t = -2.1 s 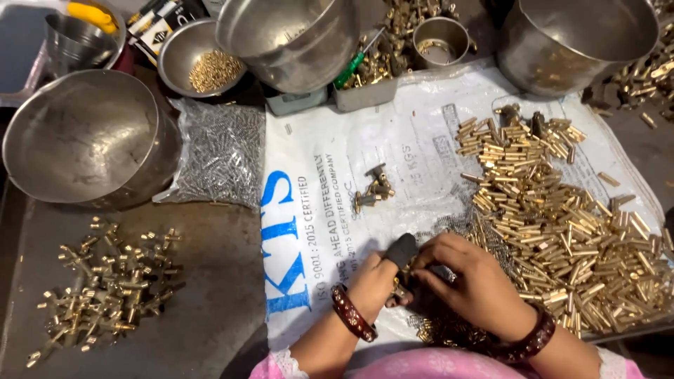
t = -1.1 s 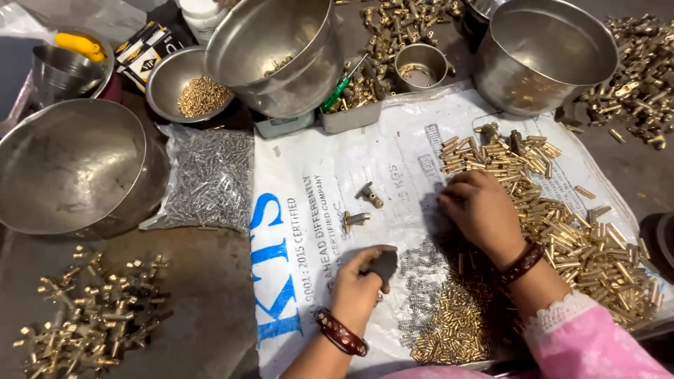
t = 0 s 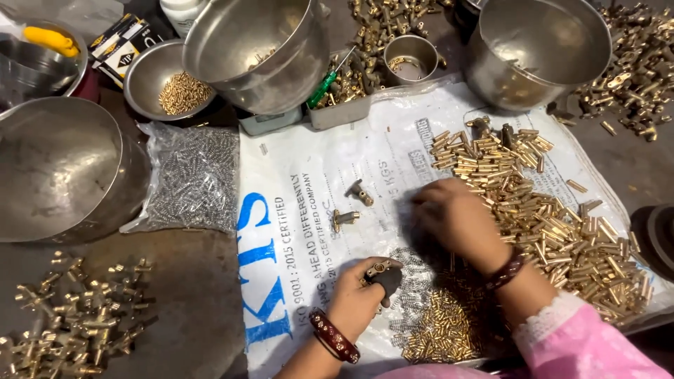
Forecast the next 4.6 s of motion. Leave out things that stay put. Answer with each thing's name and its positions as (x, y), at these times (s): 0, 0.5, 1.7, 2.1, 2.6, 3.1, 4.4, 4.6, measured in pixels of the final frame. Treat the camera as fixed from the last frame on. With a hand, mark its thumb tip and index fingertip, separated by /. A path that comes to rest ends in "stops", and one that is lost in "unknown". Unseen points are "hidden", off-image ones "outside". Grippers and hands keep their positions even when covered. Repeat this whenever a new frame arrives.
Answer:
brass valve body: (379, 268) (379, 276) (390, 278) (388, 280) (393, 287) (375, 280) (382, 284) (385, 291)
left hand: (386, 285)/(400, 268) (386, 292)/(396, 277) (406, 289)/(404, 280) (400, 289)/(397, 271) (393, 273)/(408, 279) (374, 256)/(390, 276) (375, 256)/(388, 268) (381, 261)/(392, 273)
right hand: (420, 213)/(414, 198) (373, 236)/(373, 230) (430, 196)/(436, 185) (408, 265)/(402, 259) (429, 259)/(421, 247) (433, 273)/(434, 261) (401, 284)/(399, 271) (407, 290)/(405, 278)

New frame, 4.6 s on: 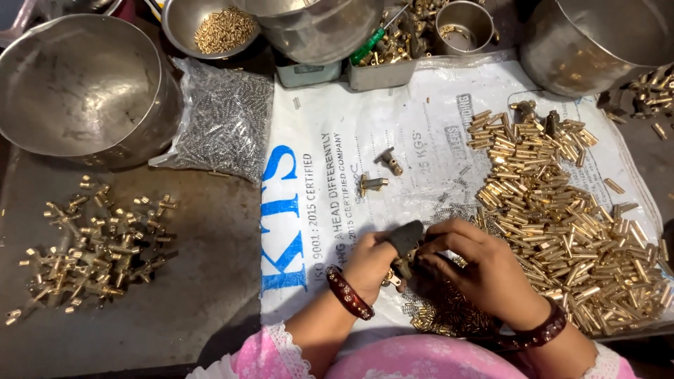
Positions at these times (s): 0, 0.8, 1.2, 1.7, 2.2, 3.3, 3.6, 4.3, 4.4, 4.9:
brass valve body: (372, 184) (372, 184) (383, 178) (339, 154) (327, 194) (404, 209) (400, 205) (439, 248) (445, 257) (442, 275)
left hand: (406, 231)/(416, 244) (286, 204)/(284, 194) (380, 204)/(370, 172) (356, 178)/(337, 141) (340, 207)/(341, 191) (415, 223)/(427, 214) (401, 224)/(419, 211) (440, 268)/(453, 248) (441, 282)/(453, 250) (449, 258)/(459, 267)
right hand: (432, 262)/(432, 249) (450, 275)/(454, 260) (437, 287)/(439, 275) (405, 198)/(398, 181) (396, 219)/(386, 203) (489, 122)/(483, 108) (479, 112)/(472, 112) (484, 245)/(473, 227) (491, 244)/(482, 226) (482, 270)/(477, 248)

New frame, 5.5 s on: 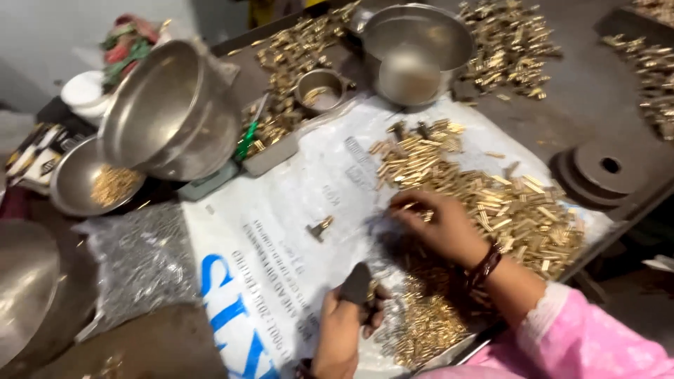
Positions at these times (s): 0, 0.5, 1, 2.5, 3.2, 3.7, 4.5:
brass valve body: (372, 296) (355, 294) (342, 281) (355, 294) (364, 316) hidden hidden
brass valve body: (320, 227) (320, 227) (320, 227) (320, 227) (315, 243) (333, 291) (380, 306)
left hand: (357, 282)/(378, 300) (345, 272)/(366, 288) (322, 264)/(355, 281) (336, 270)/(363, 284) (352, 285)/(373, 293) (352, 281)/(350, 262) (392, 312)/(384, 294)
right hand: (399, 220)/(393, 206) (418, 221)/(410, 207) (406, 257)/(397, 245) (368, 293)/(364, 283) (323, 249)/(307, 233) (341, 173)/(328, 164) (392, 293)/(387, 285)

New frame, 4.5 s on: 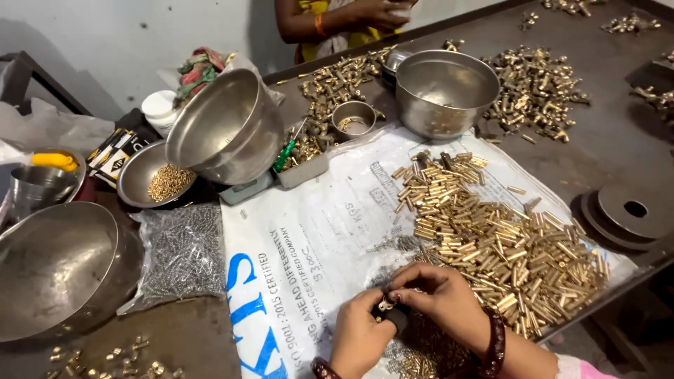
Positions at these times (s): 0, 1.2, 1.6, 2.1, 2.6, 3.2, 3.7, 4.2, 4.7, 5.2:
steel bowl: (445, 93) (445, 93) (445, 93) (445, 93) (445, 93) (445, 93) (445, 93) (445, 93) (453, 86) (467, 100)
brass valve body: (385, 306) (393, 297) (404, 308) (394, 316) (391, 314) (383, 300) (382, 319) hidden hidden hidden
bunch of brass valve bodies: hidden hidden hidden hidden hidden hidden hidden hidden (452, 98) (464, 117)
small brass tube: (388, 296) (408, 287) (411, 305) hidden hidden hidden hidden hidden hidden hidden
left hand: (397, 313)/(391, 297) (397, 317)/(400, 293) (416, 330)/(419, 317) (392, 297)/(402, 311) (386, 283)/(404, 311) (368, 270)/(391, 301) (383, 292)/(399, 308) (194, 339)/(188, 340) (332, 264)/(334, 256) (342, 224)/(347, 213)
right hand: (398, 296)/(394, 289) (418, 283)/(409, 274) (426, 303)/(420, 291) (450, 250)/(446, 240) (423, 260)/(427, 260) (415, 296)/(411, 286) (407, 319)/(406, 308) (459, 263)/(453, 254) (487, 99)/(474, 126) (478, 147)/(470, 150)

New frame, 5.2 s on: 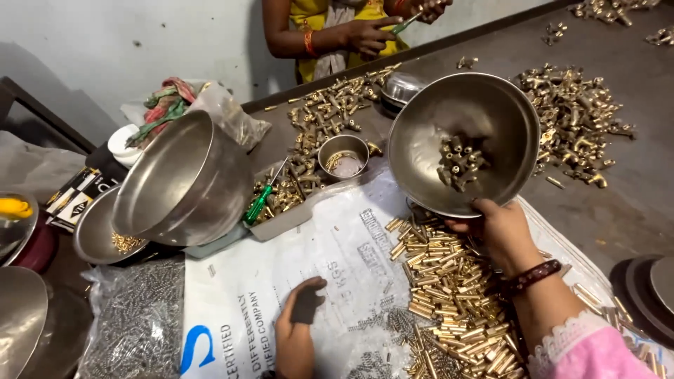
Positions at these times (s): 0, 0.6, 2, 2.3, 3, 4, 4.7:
steel bowl: (463, 145) (482, 121) (450, 149) stops
bunch of brass valve bodies: (461, 162) (337, 289) stops
left hand: (308, 298)/(316, 281) (283, 289)/(301, 272) outside/(217, 358) outside/(280, 362) outside/(319, 372) outside/(247, 363) outside
right hand: (477, 200)/(469, 200) (490, 178)/(475, 177) (428, 314)/(411, 298) (384, 323)/(379, 313) outside/(316, 376) (386, 282)/(393, 266) outside/(413, 375)

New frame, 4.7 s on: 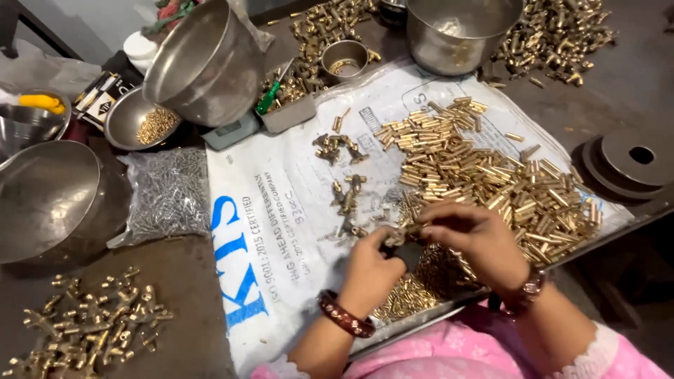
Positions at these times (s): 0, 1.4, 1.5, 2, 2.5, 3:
brass valve body: (398, 238) (401, 246) (395, 244) (398, 249) (396, 253) (390, 256)
small brass tube: (414, 227) (404, 230) (400, 226) (399, 236) (395, 242) hidden
left hand: (398, 255)/(403, 233) (415, 264)/(422, 253) (411, 262)/(420, 251) (415, 264)/(419, 253) (414, 266)/(419, 261) (392, 237)/(405, 249)
right hand: (430, 230)/(424, 216) (410, 222)/(399, 217) (408, 218)/(397, 212) (409, 231)/(397, 224) (407, 245)/(401, 235) (418, 208)/(409, 195)

